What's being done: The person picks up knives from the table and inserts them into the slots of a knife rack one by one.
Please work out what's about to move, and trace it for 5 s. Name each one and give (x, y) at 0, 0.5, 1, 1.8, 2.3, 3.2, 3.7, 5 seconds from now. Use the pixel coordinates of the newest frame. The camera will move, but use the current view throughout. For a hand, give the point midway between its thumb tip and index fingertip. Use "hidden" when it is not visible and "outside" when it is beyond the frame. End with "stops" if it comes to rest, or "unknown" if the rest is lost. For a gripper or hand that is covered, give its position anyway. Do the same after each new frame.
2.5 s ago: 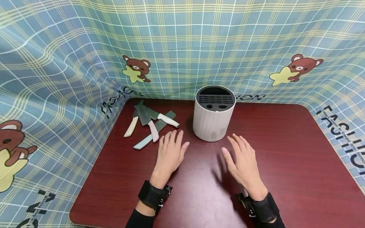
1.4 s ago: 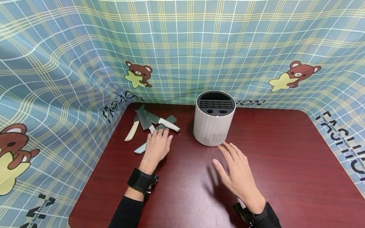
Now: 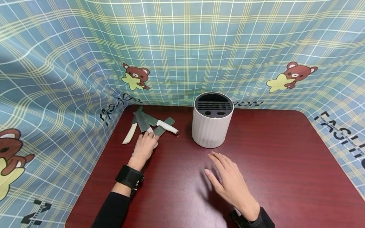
pink-handled cleaver: (146, 127) (146, 127) (147, 126) (147, 126) (147, 124) (144, 120) (144, 118) (150, 119)
left hand: (154, 141) (155, 141) (157, 142) (158, 140) (156, 135) (149, 125) (146, 122) (151, 116)
right hand: (208, 164) (205, 167) (204, 171) (205, 169) (206, 168) (208, 164) (209, 162) (212, 153)

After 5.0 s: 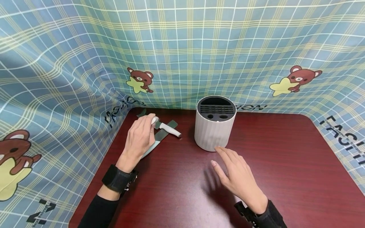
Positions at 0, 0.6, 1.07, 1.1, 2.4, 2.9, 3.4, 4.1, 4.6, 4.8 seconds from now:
pink-handled cleaver: (153, 121) (160, 122) (166, 127) (167, 128) (192, 149) (196, 152) (197, 157) (199, 161) (212, 153) (225, 142)
left hand: (154, 119) (160, 119) (167, 125) (168, 125) (194, 145) (199, 148) (200, 154) (202, 153) (200, 141) (198, 133)
right hand: (214, 156) (217, 152) (216, 146) (215, 145) (199, 145) (196, 151) (198, 159) (200, 161) (214, 150) (226, 139)

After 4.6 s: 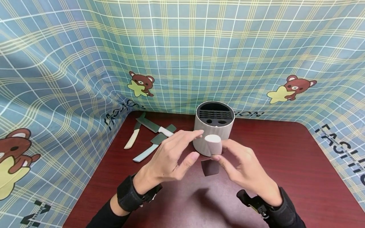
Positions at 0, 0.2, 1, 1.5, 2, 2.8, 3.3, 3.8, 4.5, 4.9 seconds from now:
pink-handled cleaver: (212, 155) (224, 144) (250, 115) (255, 98) (252, 91) (242, 89) (239, 90) (237, 90) (232, 95) (229, 99)
left hand: (201, 143) (198, 136) (201, 120) (205, 118) stops
right hand: (213, 153) (226, 142) (259, 104) (266, 84) (262, 78) (251, 76) (247, 77) (243, 77) (235, 85) (231, 89)

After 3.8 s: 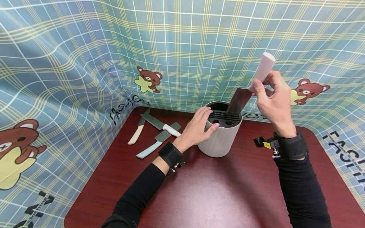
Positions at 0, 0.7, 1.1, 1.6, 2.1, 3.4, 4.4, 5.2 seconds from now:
pink-handled cleaver: (249, 91) (243, 96) (239, 100) (237, 103) (236, 106) stops
right hand: (256, 78) (247, 86) (242, 90) (239, 95) (237, 100) (237, 104) (237, 104) (246, 98)

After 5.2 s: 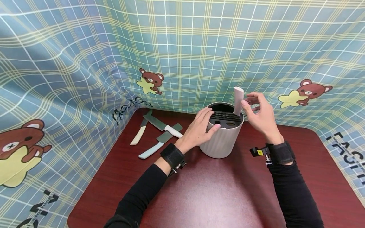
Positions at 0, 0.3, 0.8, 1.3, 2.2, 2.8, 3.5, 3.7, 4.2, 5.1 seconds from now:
right hand: (247, 99) (249, 96) (245, 98) (233, 112) (212, 138) (205, 147) (198, 158) (195, 163) (191, 171) (191, 175)

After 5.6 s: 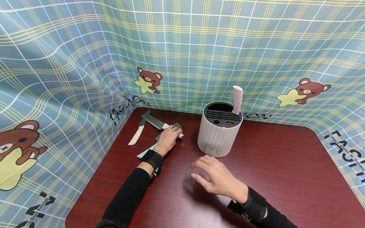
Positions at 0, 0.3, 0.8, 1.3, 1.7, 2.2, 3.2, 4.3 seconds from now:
white-handled knife: (163, 125) (162, 124) (161, 120) (159, 117) (159, 116) (161, 114) (177, 110) (190, 111)
left hand: (177, 134) (177, 132) (175, 127) (172, 121) (170, 116) (170, 112) (180, 106) (193, 109)
right hand: (192, 173) (192, 173) (194, 170) (196, 166) (198, 163) (200, 160) (206, 151) (215, 138)

